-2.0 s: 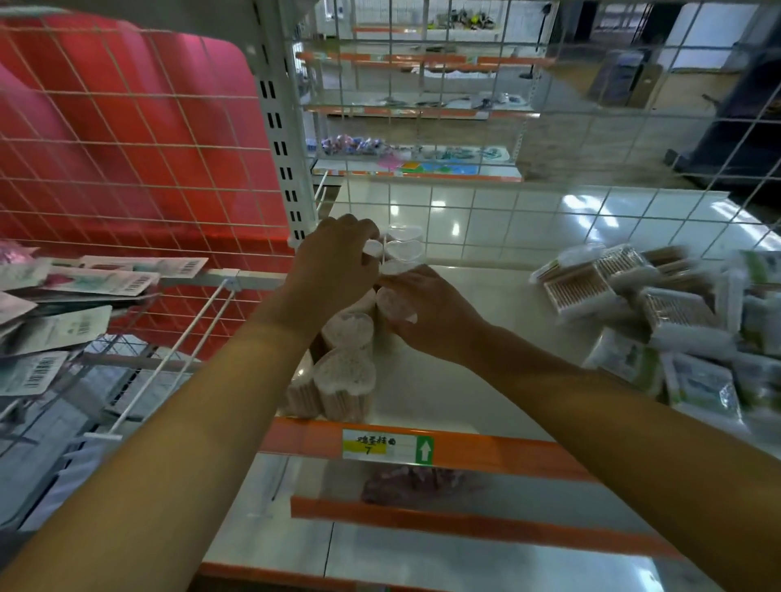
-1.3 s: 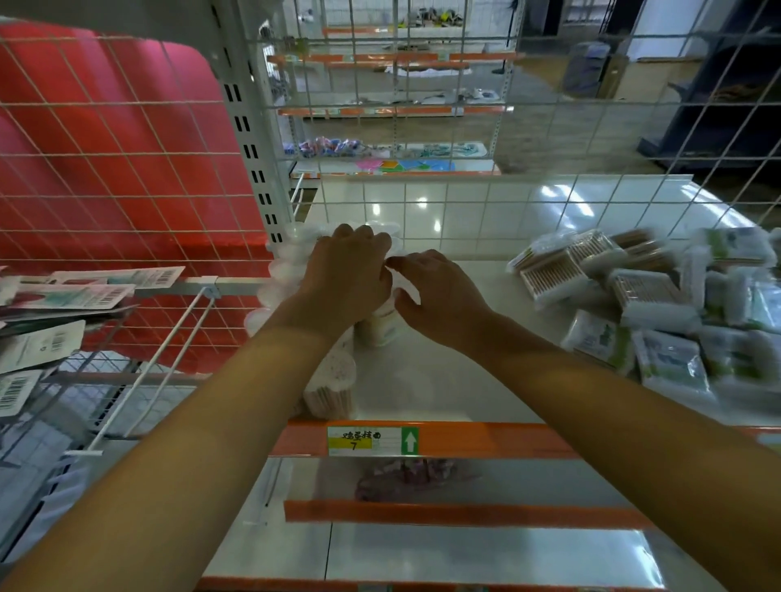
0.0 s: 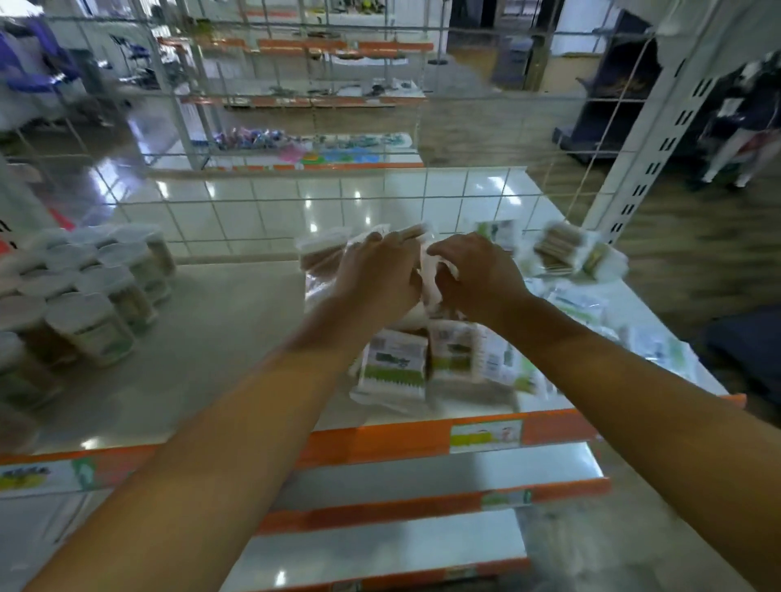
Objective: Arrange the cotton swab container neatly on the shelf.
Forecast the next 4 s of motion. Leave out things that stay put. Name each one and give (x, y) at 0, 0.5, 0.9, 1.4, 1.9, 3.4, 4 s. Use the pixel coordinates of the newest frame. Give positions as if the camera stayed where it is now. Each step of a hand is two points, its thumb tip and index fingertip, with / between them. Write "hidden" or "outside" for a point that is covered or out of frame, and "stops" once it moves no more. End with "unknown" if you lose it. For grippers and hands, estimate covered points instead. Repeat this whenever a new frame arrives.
left hand: (414, 264)/(416, 238) (488, 236)/(482, 222) (526, 236)/(520, 227) (528, 246)/(520, 243) (526, 246)/(520, 247) (553, 275)/(547, 235) (564, 294)/(547, 259)
right hand: (443, 265)/(426, 247) (529, 236)/(515, 226) (589, 231)/(583, 217) (560, 248)/(581, 249) (550, 242)/(570, 245) (587, 215)/(594, 241) (576, 199)/(570, 237)

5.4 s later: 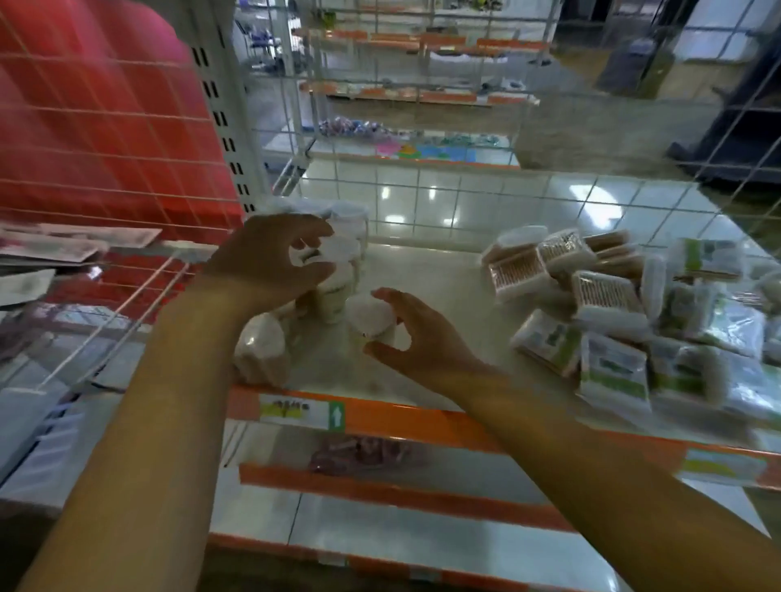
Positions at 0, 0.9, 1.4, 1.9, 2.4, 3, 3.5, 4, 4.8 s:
clear cotton swab container: (370, 322) (321, 311) stops
left hand: (334, 260)/(334, 223) (300, 268)/(304, 234) (404, 277)/(406, 251) (575, 292)/(591, 255) (696, 303)/(693, 284) outside outside/(780, 270) outside outside
right hand: (364, 343)/(373, 286) (316, 333)/(333, 277) (396, 306)/(411, 265) (596, 297)/(599, 273) (753, 295)/(748, 272) outside (775, 297)/outside outside outside

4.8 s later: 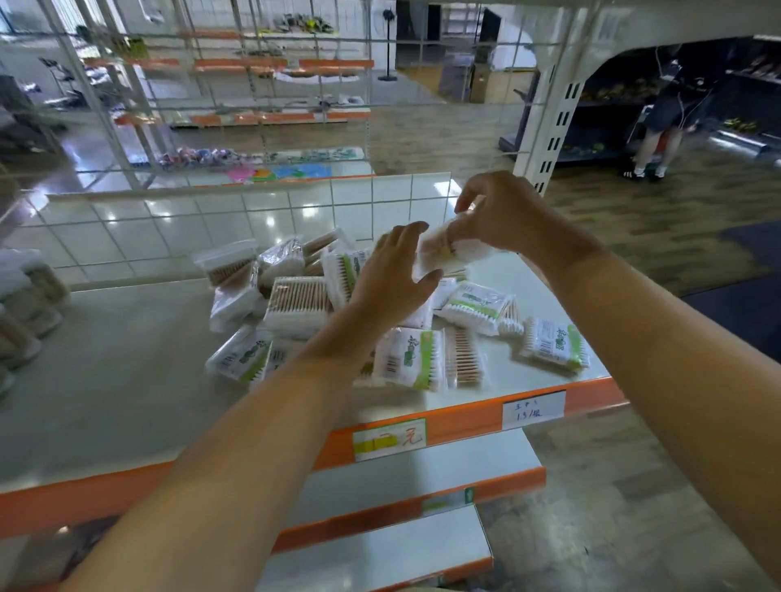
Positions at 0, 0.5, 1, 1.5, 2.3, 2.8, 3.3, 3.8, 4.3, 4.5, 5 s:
clear cotton swab container: (449, 248) (354, 291) (248, 335) (155, 327) outside outside outside stops
left hand: (440, 268)/(425, 220) (358, 311)/(343, 258) (263, 347)/(227, 320) (138, 368)/(115, 344) outside outside outside outside (36, 329)/(62, 309) (121, 325)/(136, 310) (287, 323)/(293, 319)
right hand: (442, 227)/(455, 210) (318, 242)/(322, 237) (189, 295)/(213, 290) (58, 313)/(137, 266) outside outside outside outside (70, 357)/(88, 333) (144, 344)/(159, 325) (314, 324)/(318, 311)

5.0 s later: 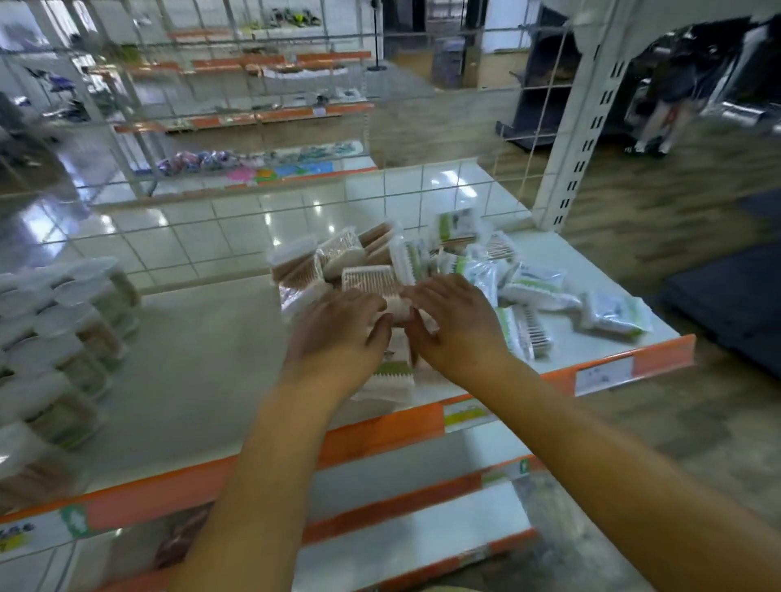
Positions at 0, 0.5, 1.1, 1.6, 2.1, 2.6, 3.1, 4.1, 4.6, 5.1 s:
clear cotton swab container: hidden hidden (468, 248) (468, 248) (468, 248) (468, 248) (449, 245) (409, 238) (416, 227) (365, 245)
clear bag of wooden cotton swabs: (371, 284) (371, 284) (371, 284) (371, 284) (390, 279) (409, 274) (428, 269) (397, 297) (416, 285) (416, 285)
green-label cotton swab bag: (409, 259) (409, 259) (409, 259) (409, 259) (409, 259) (415, 261) (405, 268) (384, 284) stops
left hand: (387, 306)/(384, 303) (477, 316)/(470, 309) (467, 321)/(463, 317) (443, 264)/(438, 253) (424, 220)/(419, 206) (415, 254)/(382, 242) (452, 271)/(428, 274) (455, 296)/(451, 282) (396, 253)/(372, 228) (379, 255)/(348, 242)
right hand: (408, 306)/(404, 295) (526, 300)/(509, 295) (548, 304)/(534, 300) (518, 251)/(505, 243) (481, 239)/(471, 208) (475, 240)/(466, 220) (458, 220)/(446, 212) (401, 242)/(398, 215) (396, 197)/(401, 185) (336, 211)/(349, 208)

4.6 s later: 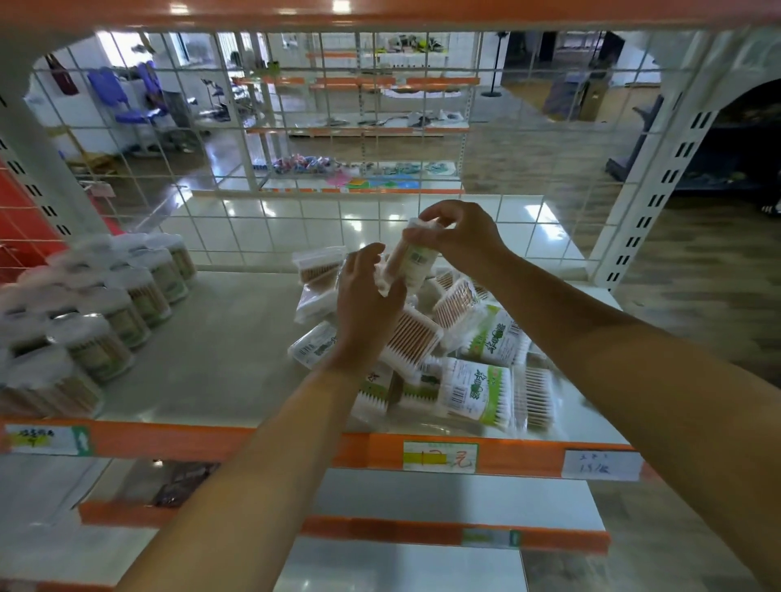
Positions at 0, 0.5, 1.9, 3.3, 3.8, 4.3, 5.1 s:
clear cotton swab container: (411, 258) (361, 266) (184, 248) (196, 255) (194, 256) (204, 257) (204, 257)
left hand: (399, 278)/(383, 250) (380, 277)/(357, 259) (206, 230)/(200, 230) (121, 233)/(134, 230) (134, 236)/(147, 229) (228, 229)/(240, 212) (358, 284)/(363, 279)
right hand: (404, 225)/(418, 214) (345, 228)/(364, 228) (197, 250)/(211, 202) (197, 260)/(214, 238) (193, 262)/(214, 229) (268, 237)/(272, 210) (393, 272)/(402, 258)

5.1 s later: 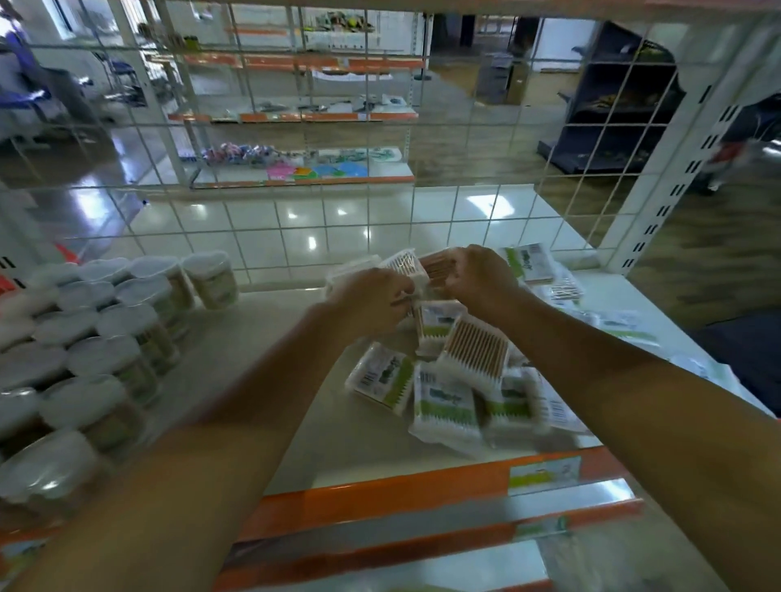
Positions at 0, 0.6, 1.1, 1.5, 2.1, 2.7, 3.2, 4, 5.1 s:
clear cotton swab container: (437, 265) (437, 265) (437, 265) (437, 265) (437, 265) (438, 269) (443, 270) (469, 270) (420, 270)
left hand: (409, 297)/(407, 290) (428, 309)/(424, 299) (432, 312)/(430, 311) (432, 316)/(432, 305) (432, 330)/(428, 323) (427, 320)/(428, 311) (426, 321)/(425, 315) (454, 300)/(432, 254) (417, 299)/(411, 265)
right hand: (439, 279)/(443, 263) (464, 300)/(457, 294) (461, 291)/(459, 286) (459, 295)/(454, 289) (466, 306)/(462, 305) (448, 288)/(452, 244) (447, 275)/(460, 254) (467, 252)/(485, 218) (419, 266)/(425, 223)

